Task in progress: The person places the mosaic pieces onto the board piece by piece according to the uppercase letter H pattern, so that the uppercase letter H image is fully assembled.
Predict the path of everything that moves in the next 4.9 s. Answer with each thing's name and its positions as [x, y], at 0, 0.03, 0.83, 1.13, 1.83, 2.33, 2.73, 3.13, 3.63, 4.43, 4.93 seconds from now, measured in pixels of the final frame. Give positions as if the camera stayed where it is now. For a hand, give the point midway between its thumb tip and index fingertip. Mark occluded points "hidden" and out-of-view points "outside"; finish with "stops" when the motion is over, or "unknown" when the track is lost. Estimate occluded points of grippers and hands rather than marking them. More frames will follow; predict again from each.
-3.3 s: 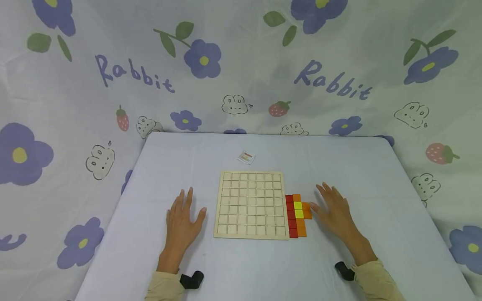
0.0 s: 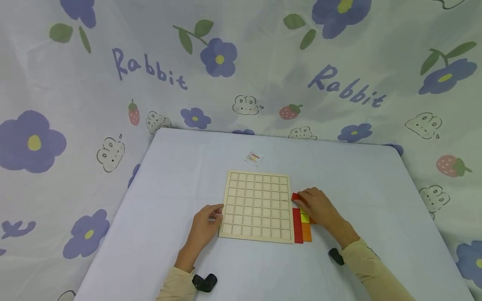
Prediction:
red square tile: [296, 196] [296, 196] [284, 191] [279, 189] [268, 186] stops
right hand: [293, 202] [293, 202] [282, 194] [276, 193] [265, 189] [264, 189] [263, 190] [263, 190] [266, 187] [292, 198] [293, 211]

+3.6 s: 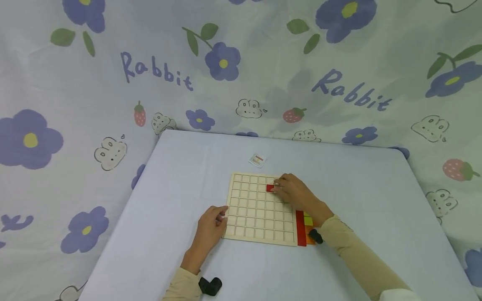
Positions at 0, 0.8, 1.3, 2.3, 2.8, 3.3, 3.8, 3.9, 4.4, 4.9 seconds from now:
red square tile: [300, 215] [300, 215] [300, 214] [299, 207] [299, 207] [300, 205] stops
right hand: [269, 188] [295, 201] [296, 213] [296, 209] [296, 209] [296, 209] [296, 207] [297, 206] [297, 211] [298, 207]

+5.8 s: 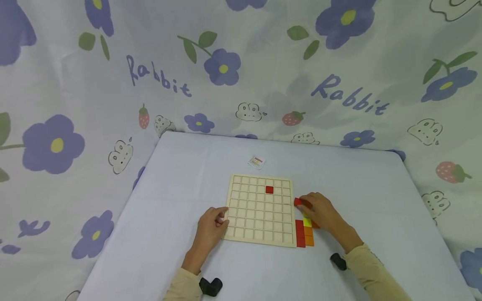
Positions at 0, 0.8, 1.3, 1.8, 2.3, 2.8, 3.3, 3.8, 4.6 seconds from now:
red square tile: [297, 201] [289, 198] [279, 198] [273, 200] stops
right hand: [295, 206] [286, 202] [276, 202] [269, 204] [267, 203] [267, 203] [267, 205] [267, 203] [291, 215]

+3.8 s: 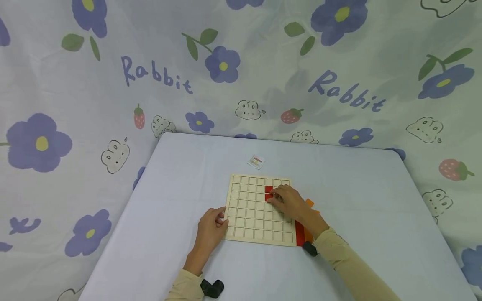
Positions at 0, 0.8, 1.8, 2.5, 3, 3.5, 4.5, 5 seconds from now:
red square tile: [299, 225] [299, 225] [298, 220] [298, 216] [299, 215] [298, 215] [299, 213] [301, 211]
right hand: [265, 199] [289, 211] [296, 223] [297, 220] [296, 220] [295, 221] [298, 218] [299, 215]

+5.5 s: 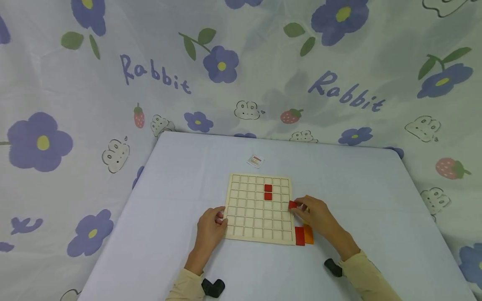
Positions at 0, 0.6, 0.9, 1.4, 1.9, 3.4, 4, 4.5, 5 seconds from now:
red square tile: [293, 205] [276, 203] [271, 204] stops
right hand: [290, 211] [272, 208] [266, 208] [264, 209] [264, 208] [296, 234] [298, 231] [297, 230] [299, 227]

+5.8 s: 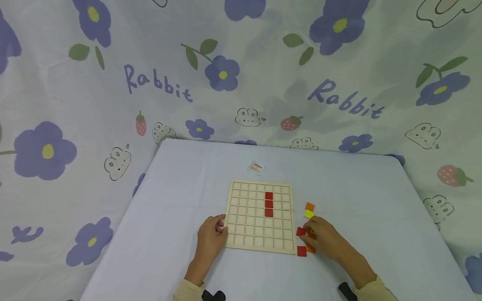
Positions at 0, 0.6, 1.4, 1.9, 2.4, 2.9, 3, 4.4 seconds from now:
red square tile: [300, 232] [300, 230] [300, 228] [300, 227] [302, 223] [276, 222] [272, 222] [268, 220]
right hand: [300, 238] [299, 237] [298, 234] [298, 234] [299, 230] [273, 227] [270, 226] [265, 224]

